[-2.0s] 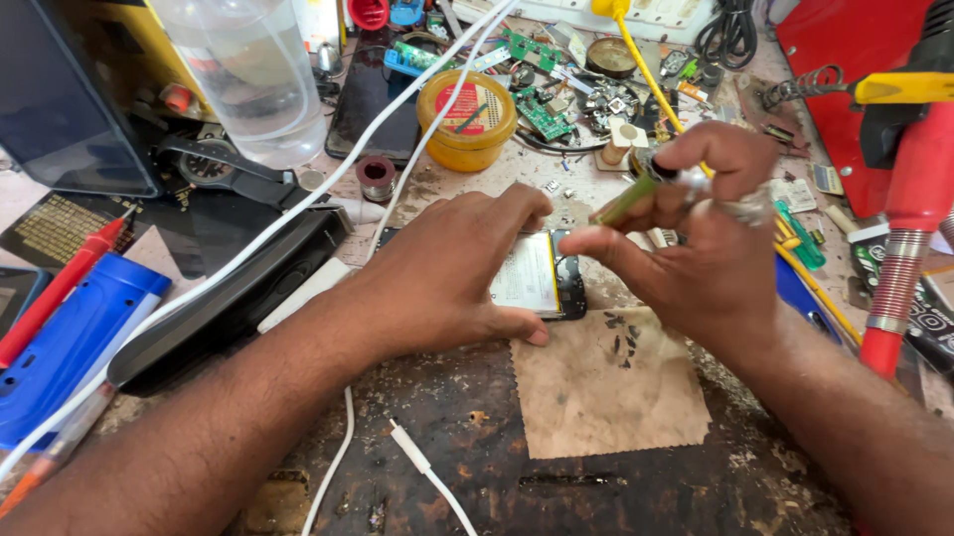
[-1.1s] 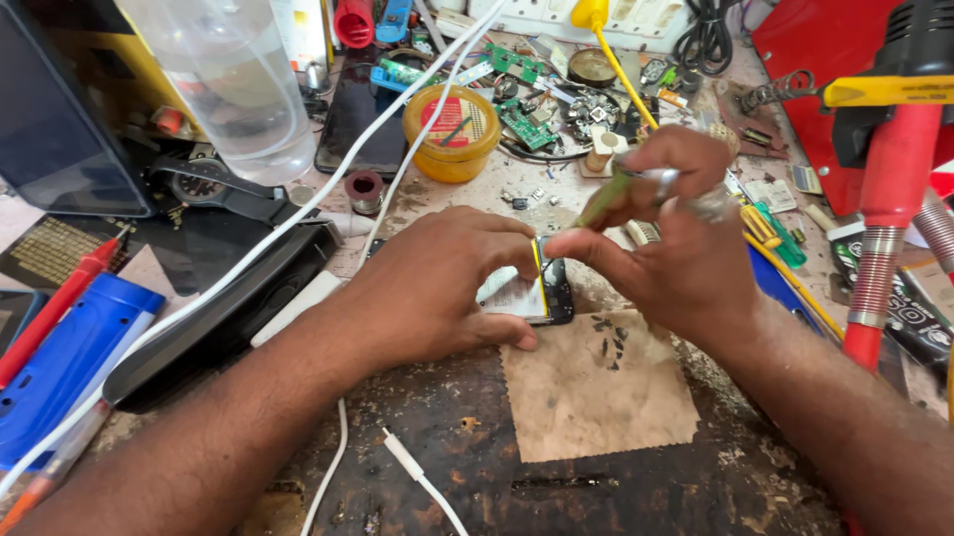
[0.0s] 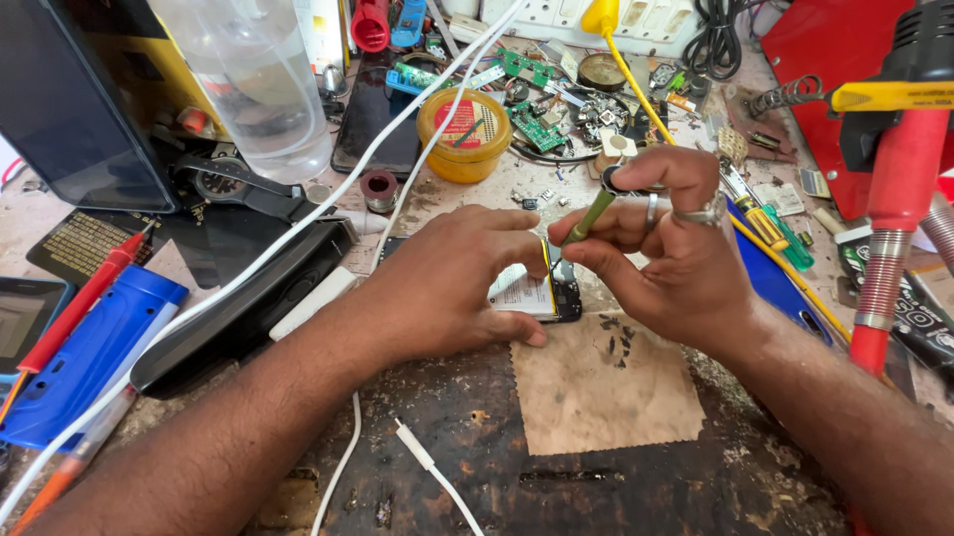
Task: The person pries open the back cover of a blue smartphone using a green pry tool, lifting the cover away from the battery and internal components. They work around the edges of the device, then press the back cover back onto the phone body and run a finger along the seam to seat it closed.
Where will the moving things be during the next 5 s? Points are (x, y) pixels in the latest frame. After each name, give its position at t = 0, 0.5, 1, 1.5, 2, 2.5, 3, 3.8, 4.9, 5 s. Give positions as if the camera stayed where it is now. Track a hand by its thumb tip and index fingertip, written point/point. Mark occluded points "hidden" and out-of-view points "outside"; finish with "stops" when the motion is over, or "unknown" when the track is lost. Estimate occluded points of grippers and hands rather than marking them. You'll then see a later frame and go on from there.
opened smartphone body with battery: (514, 286) (508, 280) (486, 273) (538, 251) (550, 258) (564, 129) (572, 187) (565, 192) (540, 330) (538, 330)
green screwdriver: (592, 213) (578, 222) (623, 163) (651, 182) (638, 189) (690, 149) (669, 143) (651, 168) (759, 225) (761, 253)
left hand: (541, 348)/(526, 284) (534, 343)/(531, 247) (480, 339)/(484, 224) (504, 299)/(543, 197) (504, 299)/(556, 218) (522, 165)/(490, 106) (527, 209)/(546, 198) (530, 211)/(553, 197) (538, 287)/(555, 262) (528, 284)/(533, 257)
right hand: (580, 253)/(620, 181) (555, 253)/(591, 195) (618, 200)/(624, 113) (636, 160)/(587, 191) (584, 221)/(577, 222) (632, 146)/(623, 159) (643, 155)/(621, 154) (591, 211)/(599, 186) (728, 248)/(749, 236) (736, 282)/(772, 273)

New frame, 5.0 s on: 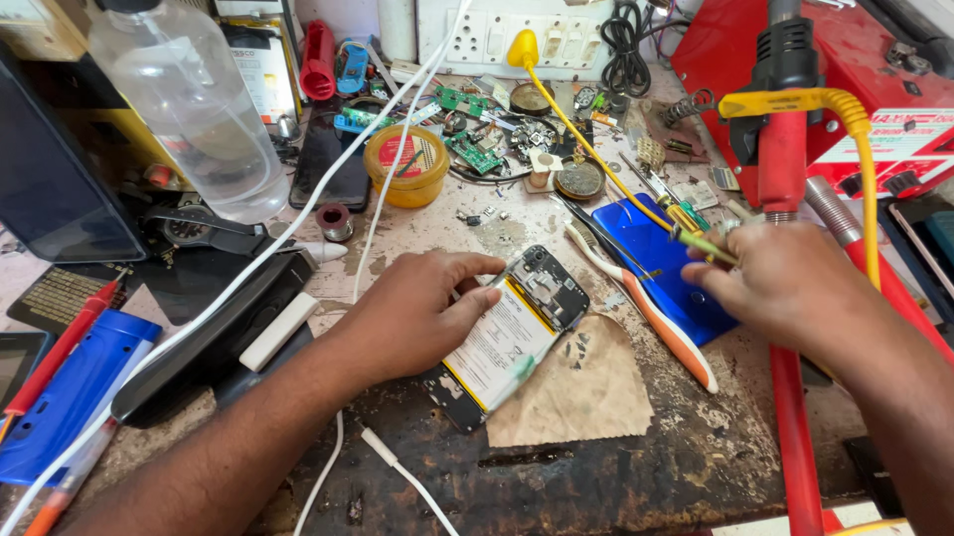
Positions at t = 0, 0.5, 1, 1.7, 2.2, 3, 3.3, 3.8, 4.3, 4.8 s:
green screwdriver: (707, 247) (709, 295) (680, 244) (627, 147) (674, 139) (641, 204) (638, 208) (631, 217) (621, 230) (621, 230)
blue phone back cover: (663, 268) (665, 258) (703, 225) (500, 191) (495, 194) (469, 199) (483, 217) (513, 206) (547, 234) (547, 237)
left hand: (493, 297)/(498, 272) (500, 299)/(499, 276) (506, 271)/(504, 231) (453, 202)/(451, 185) (450, 229)/(472, 201) (439, 206)/(444, 168) (448, 231)/(459, 189) (469, 249)/(488, 202) (475, 273)/(510, 228) (482, 269)/(513, 233)
right hand: (687, 276)/(720, 264) (665, 326)/(716, 272) (801, 244)/(751, 262) (563, 209)/(577, 165) (615, 139)/(614, 154) (648, 222)/(657, 205) (564, 200)/(571, 185) (561, 206)/(570, 203) (593, 291)/(582, 278) (597, 288)/(594, 271)

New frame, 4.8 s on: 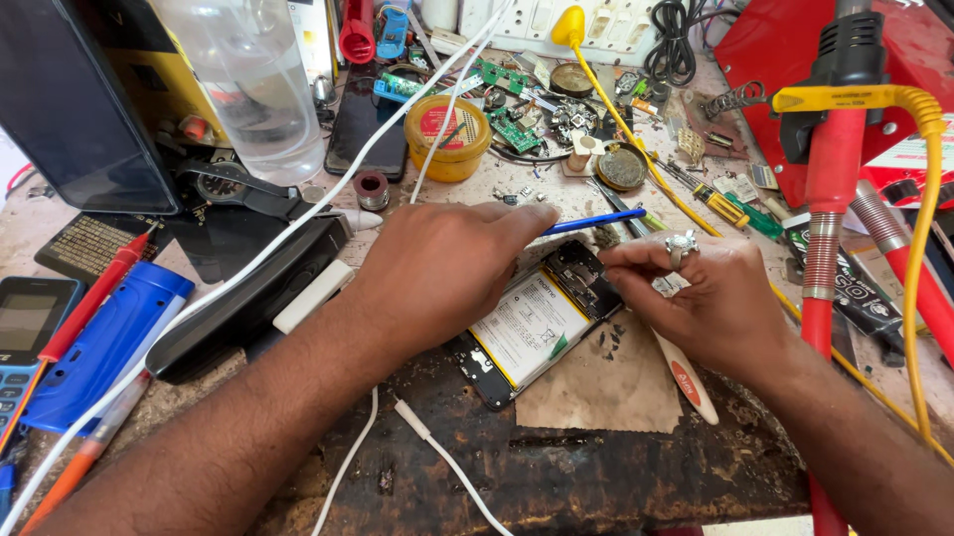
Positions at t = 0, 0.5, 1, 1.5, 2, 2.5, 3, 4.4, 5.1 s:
blue phone back cover: (574, 223) (568, 222) (572, 225) (588, 240) (583, 243) (586, 242) (588, 240) stops
left hand: (506, 251)/(540, 217) (515, 238)/(539, 206) (520, 239)/(544, 212) (513, 251)/(551, 230) (514, 262)/(539, 239) (518, 254)/(531, 243) (522, 256)/(530, 247) (521, 258)/(544, 240) (524, 258)/(548, 238)
right hand: (617, 279)/(614, 262) (622, 247)/(625, 212) (617, 273)/(612, 260) (628, 290)/(614, 275) (622, 308)/(610, 292) (623, 311)/(611, 296) (624, 308)/(612, 297) (630, 323)/(611, 291) (619, 319)/(612, 294)

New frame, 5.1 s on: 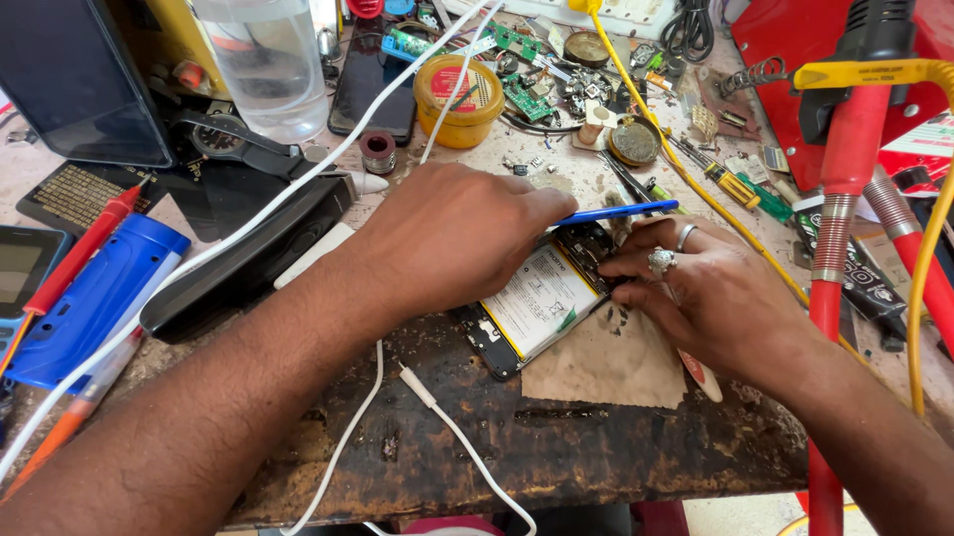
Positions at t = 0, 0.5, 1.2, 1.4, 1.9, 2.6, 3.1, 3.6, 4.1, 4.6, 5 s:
blue phone back cover: (599, 214) (601, 215) (607, 211) (609, 214) (607, 220) (565, 230) (548, 247) stops
left hand: (528, 233)/(552, 213) (527, 233)/(555, 215) (532, 225)/(559, 208) (534, 231)/(557, 214) (534, 236)/(562, 217) (540, 266)/(522, 229) (543, 307)/(524, 227) (560, 300)/(532, 241) (563, 310)/(533, 252) (558, 311)/(526, 255) (556, 311)/(524, 256)
right hand: (618, 298)/(612, 274) (624, 291)/(615, 273) (623, 293)/(607, 272) (627, 306)/(611, 277) (621, 304)/(618, 290) (632, 221)/(616, 202) (623, 237)/(604, 194) (617, 299)/(591, 280) (619, 298)/(602, 281) (613, 298)/(599, 282) (613, 312)/(588, 282)

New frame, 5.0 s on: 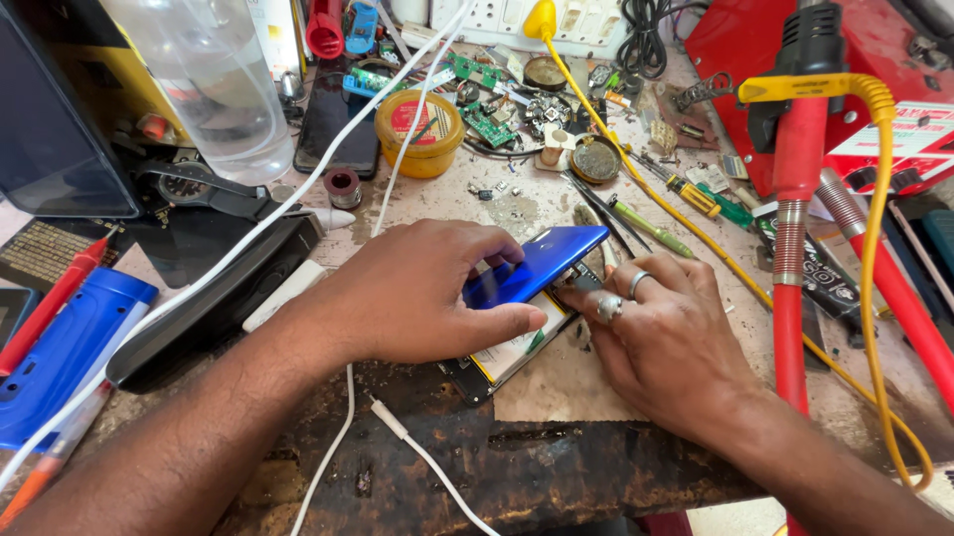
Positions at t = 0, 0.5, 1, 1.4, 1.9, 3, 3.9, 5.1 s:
blue phone back cover: (529, 265) (534, 267) (533, 264) (536, 265) (539, 263) (542, 260) stops
left hand: (534, 329)/(501, 276) (538, 329)/(505, 277) (539, 327)/(504, 273) (546, 328)/(509, 274) (548, 326)/(511, 274) stops
right hand: (594, 325)/(568, 297) (596, 197)/(605, 189) (578, 196)/(579, 184) (585, 199)/(593, 185) (679, 230)/(664, 218) (610, 303)/(607, 286) (597, 304)/(594, 285) (594, 328)/(576, 295)

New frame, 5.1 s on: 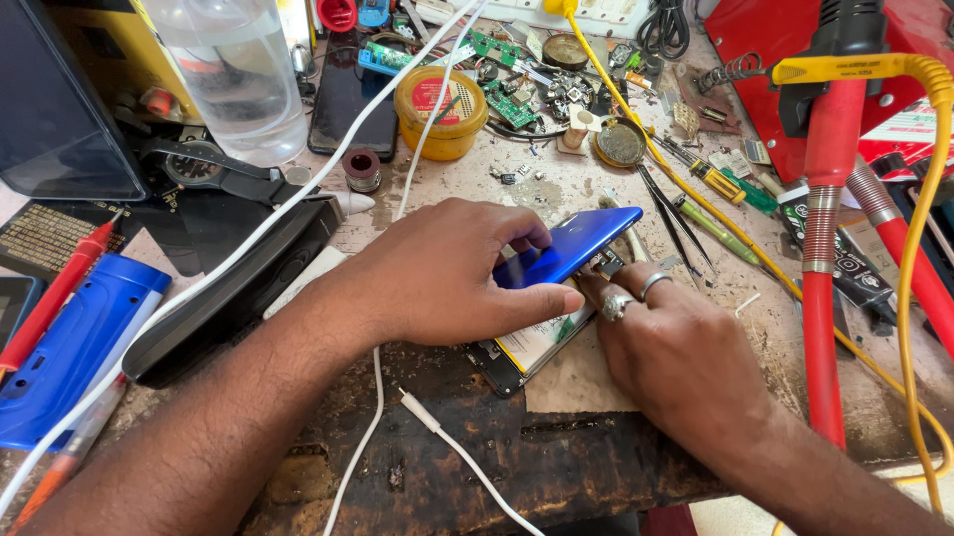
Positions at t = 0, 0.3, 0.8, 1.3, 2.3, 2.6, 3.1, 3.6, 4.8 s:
blue phone back cover: (563, 249) (558, 251) (547, 242) (523, 248) (478, 267) (479, 270) (517, 231) (531, 224) (549, 224)
left hand: (573, 312)/(530, 258) (567, 314)/(528, 259) (544, 295)/(515, 245) (521, 288)/(503, 242) (587, 435)/(556, 307) (584, 408)/(546, 309) (502, 289)/(517, 253) (486, 292)/(500, 250) (505, 297)/(508, 270)
right hand: (606, 315)/(588, 281) (600, 329)/(597, 305) (631, 292)/(629, 271) (598, 234)/(576, 201) (570, 224)/(552, 195) (570, 226)/(551, 197) (562, 204)/(549, 156) (606, 334)/(586, 311) (635, 237)/(617, 229)

